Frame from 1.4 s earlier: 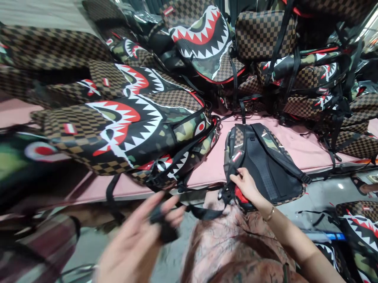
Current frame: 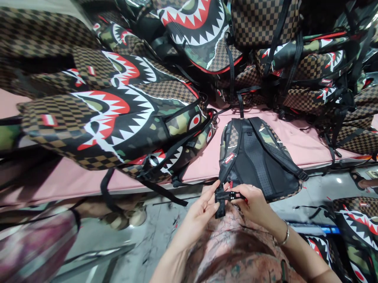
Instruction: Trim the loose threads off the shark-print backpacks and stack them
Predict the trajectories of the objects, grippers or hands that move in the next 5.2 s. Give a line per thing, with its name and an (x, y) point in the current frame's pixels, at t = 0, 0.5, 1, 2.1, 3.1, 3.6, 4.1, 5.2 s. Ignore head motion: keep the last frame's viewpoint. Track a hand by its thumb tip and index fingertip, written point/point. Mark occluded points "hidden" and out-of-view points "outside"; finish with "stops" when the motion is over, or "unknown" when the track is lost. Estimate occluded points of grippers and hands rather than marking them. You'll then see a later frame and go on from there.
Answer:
shark-print backpack with black back panel: (257, 160) (257, 160) (256, 160) (255, 161) (249, 165) (248, 164) (246, 162) (241, 162)
red-handled thread snips: (235, 196) (238, 194) (245, 191) (257, 191) (242, 161) (247, 167) (243, 159) (240, 148)
left hand: (222, 203)/(222, 180) (223, 207)/(223, 181) (234, 201)/(232, 212) (197, 192)/(206, 200) (229, 163)/(229, 162) (229, 163)/(229, 160) (228, 161)/(230, 160) (219, 163)/(221, 157)
right hand: (232, 198)/(230, 196) (236, 196)/(233, 196) (241, 194)/(241, 191) (253, 181)/(251, 182) (238, 145)/(239, 149) (241, 159)/(243, 161) (238, 156)/(240, 158) (235, 151)/(237, 151)

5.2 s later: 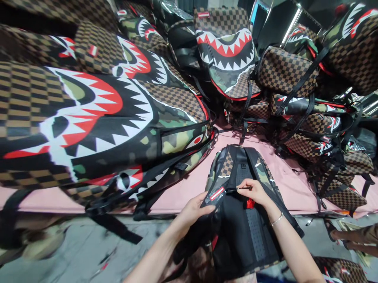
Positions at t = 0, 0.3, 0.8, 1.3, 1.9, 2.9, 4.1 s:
shark-print backpack with black back panel: (243, 209) (242, 209) (241, 204) (238, 204) (237, 205) (237, 201) (242, 206)
red-handled thread snips: (243, 189) (240, 181) (237, 175) (232, 177) (229, 173) (227, 176) (241, 198)
left hand: (218, 207)/(220, 195) (215, 205)/(219, 193) (212, 203)/(218, 192) (213, 202)/(217, 195) (212, 198)/(218, 188) (211, 194)/(219, 178) (232, 200)/(231, 180)
right hand: (237, 191)/(239, 190) (234, 186)/(234, 182) (232, 181)/(231, 178) (227, 184)/(226, 181) (223, 178)/(222, 175) (223, 180)/(222, 177) (242, 200)/(240, 195)

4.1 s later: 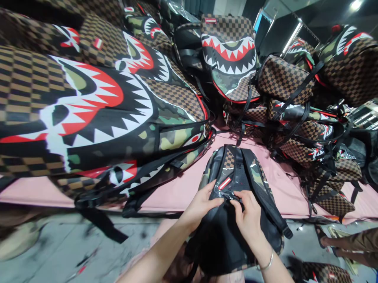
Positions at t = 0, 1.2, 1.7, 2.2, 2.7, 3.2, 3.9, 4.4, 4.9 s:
shark-print backpack with black back panel: (236, 206) (242, 210) (218, 222) (219, 220) (219, 222) (224, 227) (225, 229) (218, 220) (218, 216)
red-handled thread snips: (236, 198) (292, 240) (255, 270) (253, 261) (255, 264) (259, 258) (252, 260) outside (236, 282)
left hand: (227, 199)/(226, 180) (189, 203)/(182, 187) (234, 259)/(235, 240) (229, 257)/(229, 262) (233, 258)/(232, 265) (235, 253)/(232, 263) (236, 254)/(235, 256) (234, 244)/(230, 243) (226, 235)/(219, 239)
right hand: (236, 200)/(234, 195) (284, 243)/(283, 235) (236, 274)/(239, 259) (246, 268)/(246, 254) (257, 271)/(257, 260) (262, 264)/(259, 256) (258, 270)/(252, 256) outside/(234, 273) (235, 282)/(238, 265)

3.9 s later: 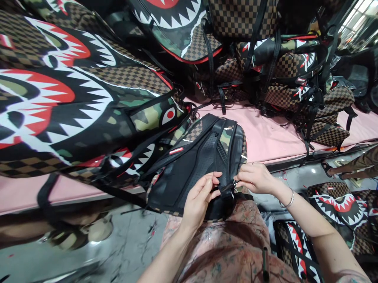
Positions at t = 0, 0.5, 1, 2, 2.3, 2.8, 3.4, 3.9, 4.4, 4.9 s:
red-handled thread snips: (233, 183) (235, 203) (230, 200) (233, 183) (241, 184) (240, 193) (230, 206) (222, 196) (229, 192) (233, 184)
left hand: (214, 180)/(218, 183) (215, 176)/(216, 179) (215, 176)/(210, 180) (218, 179)/(215, 181) (213, 175)/(210, 179) (227, 215)/(235, 207) (193, 199)/(195, 195) (213, 205)/(217, 209) (213, 207)/(215, 214) (216, 203)/(215, 197)
right hand: (236, 186)/(236, 182) (227, 202)/(229, 196) (230, 201)/(229, 191) (232, 183)/(231, 183) (237, 190)/(236, 184) (227, 191)/(231, 196) (224, 215)/(226, 208) (220, 199)/(220, 196) (228, 195)/(227, 191) (220, 184)/(227, 186)

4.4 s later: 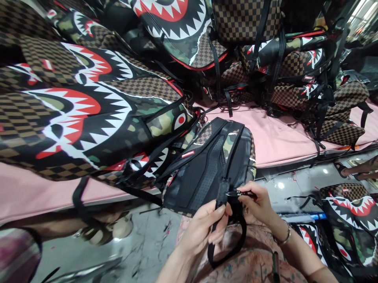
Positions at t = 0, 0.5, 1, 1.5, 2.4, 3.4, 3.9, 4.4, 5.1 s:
red-handled thread snips: (240, 193) (243, 185) (238, 192) (249, 183) (241, 188) (242, 185) (242, 187) (250, 185) (249, 187)
left hand: (225, 208)/(227, 214) (228, 203)/(226, 197) (224, 199)/(222, 194) (196, 199)/(203, 206) (223, 171)/(221, 181) (230, 186)/(228, 182) (230, 180)/(229, 190) (236, 191)/(234, 191) (236, 189)/(236, 188)
right hand: (238, 196)/(237, 192) (230, 185)/(237, 187) (239, 198)/(238, 190) (248, 186)/(245, 183) (237, 189)/(236, 188) (232, 188)/(234, 187) (234, 191)/(236, 189) (253, 190)/(250, 183) (249, 187)/(246, 192)

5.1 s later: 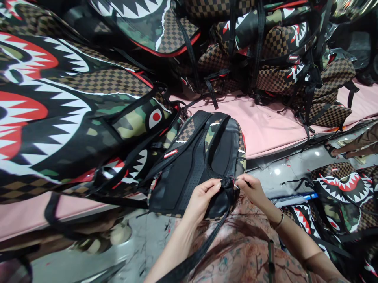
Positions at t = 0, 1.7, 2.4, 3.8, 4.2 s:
shark-print backpack with black back panel: (200, 165) (200, 165) (200, 164) (192, 173) (191, 173)
red-handled thread snips: (237, 181) (234, 179) (238, 188) (235, 175) (216, 168)
left hand: (222, 185)/(223, 184) (222, 177)/(222, 184) (220, 187)/(224, 182) (203, 170)/(203, 173) (194, 169)/(198, 172)
right hand: (237, 181)/(235, 187) (234, 181)/(231, 178) (240, 191)/(238, 185) (226, 176)/(228, 176) (216, 171)/(214, 167)

